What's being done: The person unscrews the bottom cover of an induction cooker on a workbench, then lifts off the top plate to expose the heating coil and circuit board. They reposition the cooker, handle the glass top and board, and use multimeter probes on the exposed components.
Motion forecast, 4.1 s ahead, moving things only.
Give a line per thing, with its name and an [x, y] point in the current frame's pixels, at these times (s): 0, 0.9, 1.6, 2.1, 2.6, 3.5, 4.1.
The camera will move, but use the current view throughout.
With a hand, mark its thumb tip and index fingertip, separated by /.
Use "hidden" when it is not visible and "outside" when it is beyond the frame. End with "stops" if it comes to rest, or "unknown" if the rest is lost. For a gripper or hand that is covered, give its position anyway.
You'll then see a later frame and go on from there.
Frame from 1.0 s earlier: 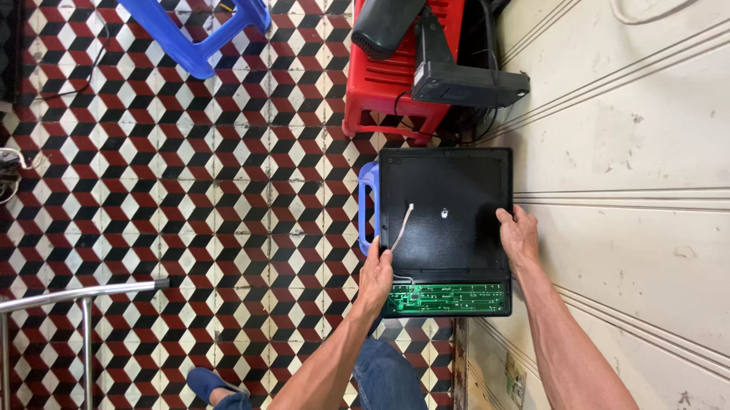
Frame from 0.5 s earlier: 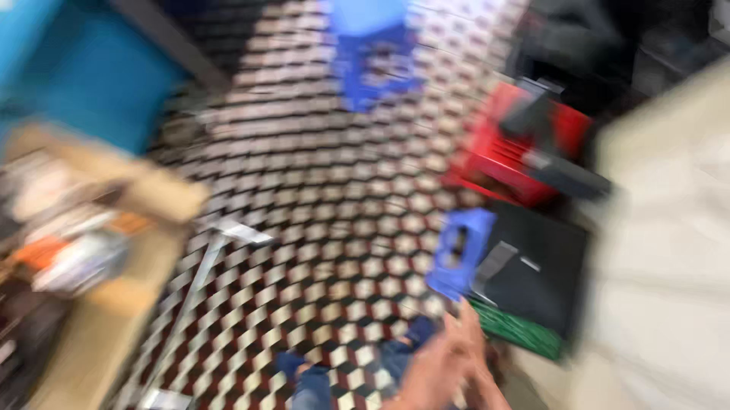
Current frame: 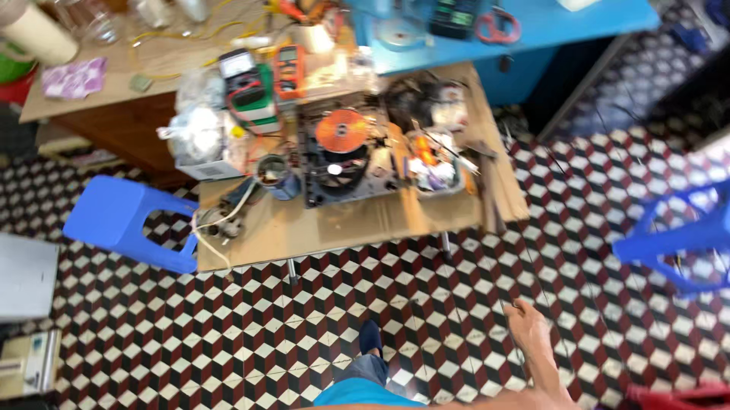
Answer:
purple-handled screwdriver: hidden [444, 205] [447, 210] [468, 176] [409, 140] [424, 128] [424, 134]
left hand: [543, 405]/[557, 393] [327, 222]/[325, 219] [343, 216]/[337, 204] [358, 209]/[354, 191] [347, 193]/[335, 168] [377, 164]/[374, 162] [373, 165]/[371, 166]
right hand: [505, 302]/[513, 293] [494, 183]/[492, 193] [443, 218]/[456, 213] [468, 175]/[479, 181] [413, 143]/[422, 137] [427, 131]/[434, 126] [427, 138]/[432, 133]

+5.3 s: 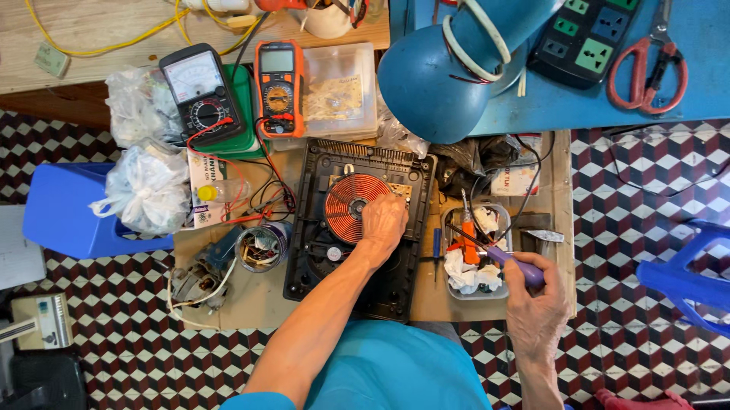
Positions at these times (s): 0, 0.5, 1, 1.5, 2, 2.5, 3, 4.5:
purple-handled screwdriver: [502, 257] [546, 289] [543, 277] [509, 290] stops
black cable with red and white test leads: [502, 231] [502, 231] [502, 231] [502, 231] [504, 223] [521, 285] [471, 294] [500, 290]
left hand: [404, 210]/[401, 207] [347, 243]/[342, 225] [318, 269]/[310, 253] [325, 276]/[316, 260] [353, 267]/[348, 252] [479, 313]/[477, 260] [437, 293]/[440, 274] [390, 289]/[386, 287]
right hand: [511, 266]/[518, 260] [554, 309]/[560, 301] [541, 294]/[547, 275] [552, 257]/[549, 240] [498, 211]/[505, 228] [563, 229]/[529, 228] [484, 258]/[463, 274] [512, 254]/[507, 238]

